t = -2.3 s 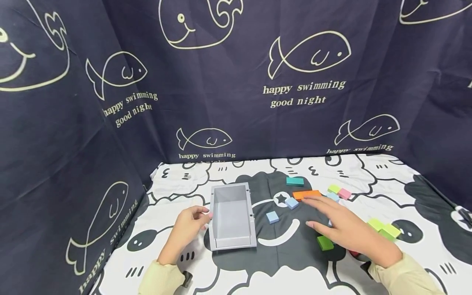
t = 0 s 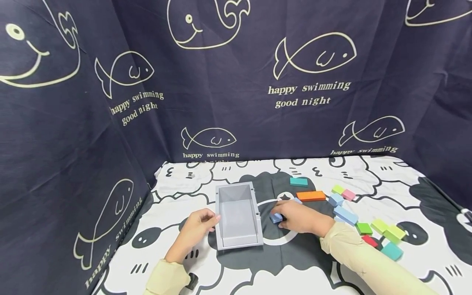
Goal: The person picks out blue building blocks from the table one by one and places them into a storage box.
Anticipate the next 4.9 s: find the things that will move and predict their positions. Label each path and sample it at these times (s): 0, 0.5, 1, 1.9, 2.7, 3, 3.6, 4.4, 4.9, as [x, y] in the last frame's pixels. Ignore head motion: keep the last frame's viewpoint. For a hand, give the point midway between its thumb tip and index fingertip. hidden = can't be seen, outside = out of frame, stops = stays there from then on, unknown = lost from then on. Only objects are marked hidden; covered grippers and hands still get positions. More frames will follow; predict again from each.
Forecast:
small flat light blue square block: [276, 217] [275, 217] [275, 216] [277, 215] [261, 197] [249, 204] [233, 220] [233, 228] [234, 230]
right hand: [280, 221] [279, 219] [278, 220] [280, 217] [264, 199] [250, 205] [236, 223] [236, 232] [240, 231]

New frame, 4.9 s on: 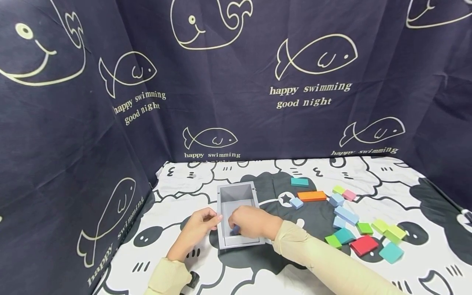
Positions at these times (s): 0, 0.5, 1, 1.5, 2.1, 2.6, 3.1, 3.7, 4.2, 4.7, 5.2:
right hand: [241, 230] [243, 230] [243, 229] [243, 229] [241, 228] [240, 222] [264, 199] [297, 186] [317, 184] [332, 192] [338, 199]

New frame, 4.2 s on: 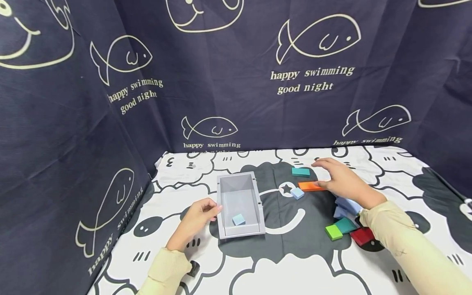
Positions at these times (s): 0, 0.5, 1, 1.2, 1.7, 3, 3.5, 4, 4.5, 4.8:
thick light blue cube block: [337, 190] [337, 190] [335, 189] [336, 189] [336, 189] [336, 189] [336, 189] [335, 187] [332, 179] [326, 176]
right hand: [319, 174] [334, 183] [340, 190] [340, 191] [340, 191] [341, 191] [340, 190] [340, 188] [334, 179] [329, 175]

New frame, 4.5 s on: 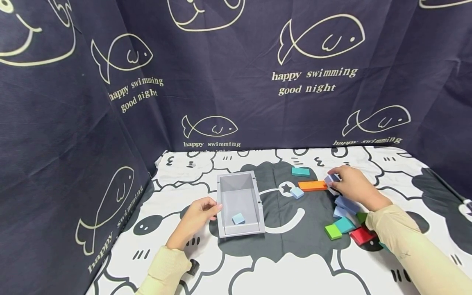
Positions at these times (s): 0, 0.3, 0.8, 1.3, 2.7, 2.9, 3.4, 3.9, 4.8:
thick light blue cube block: [332, 179] [326, 177] [313, 174] [295, 176] [249, 187] [245, 190] [231, 196] [232, 207] [233, 212]
right hand: [334, 179] [329, 176] [314, 173] [297, 175] [250, 189] [244, 192] [232, 197] [233, 207] [238, 213]

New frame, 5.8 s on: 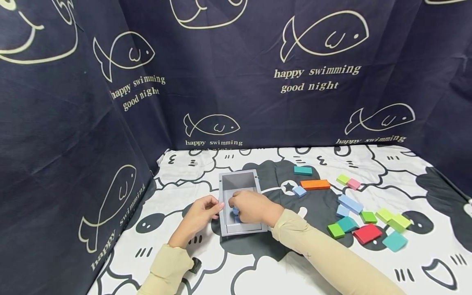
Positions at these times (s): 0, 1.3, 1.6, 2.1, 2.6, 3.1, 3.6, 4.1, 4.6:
right hand: [241, 211] [233, 206] [236, 203] [268, 191] [308, 183] [330, 185] [344, 195] [343, 202] [351, 205]

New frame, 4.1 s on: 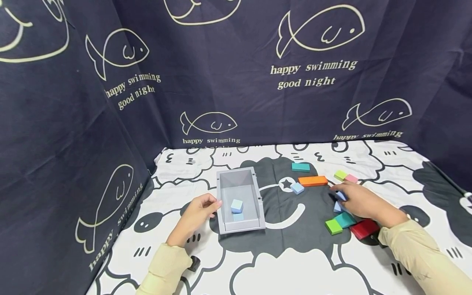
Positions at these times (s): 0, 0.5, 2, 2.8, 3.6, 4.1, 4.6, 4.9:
long light blue rectangular block: [342, 196] [344, 198] [345, 197] [335, 188] [319, 179] [310, 178] [296, 177] [285, 177]
right hand: [340, 198] [349, 201] [349, 199] [338, 188] [320, 178] [312, 176] [298, 176] [287, 176]

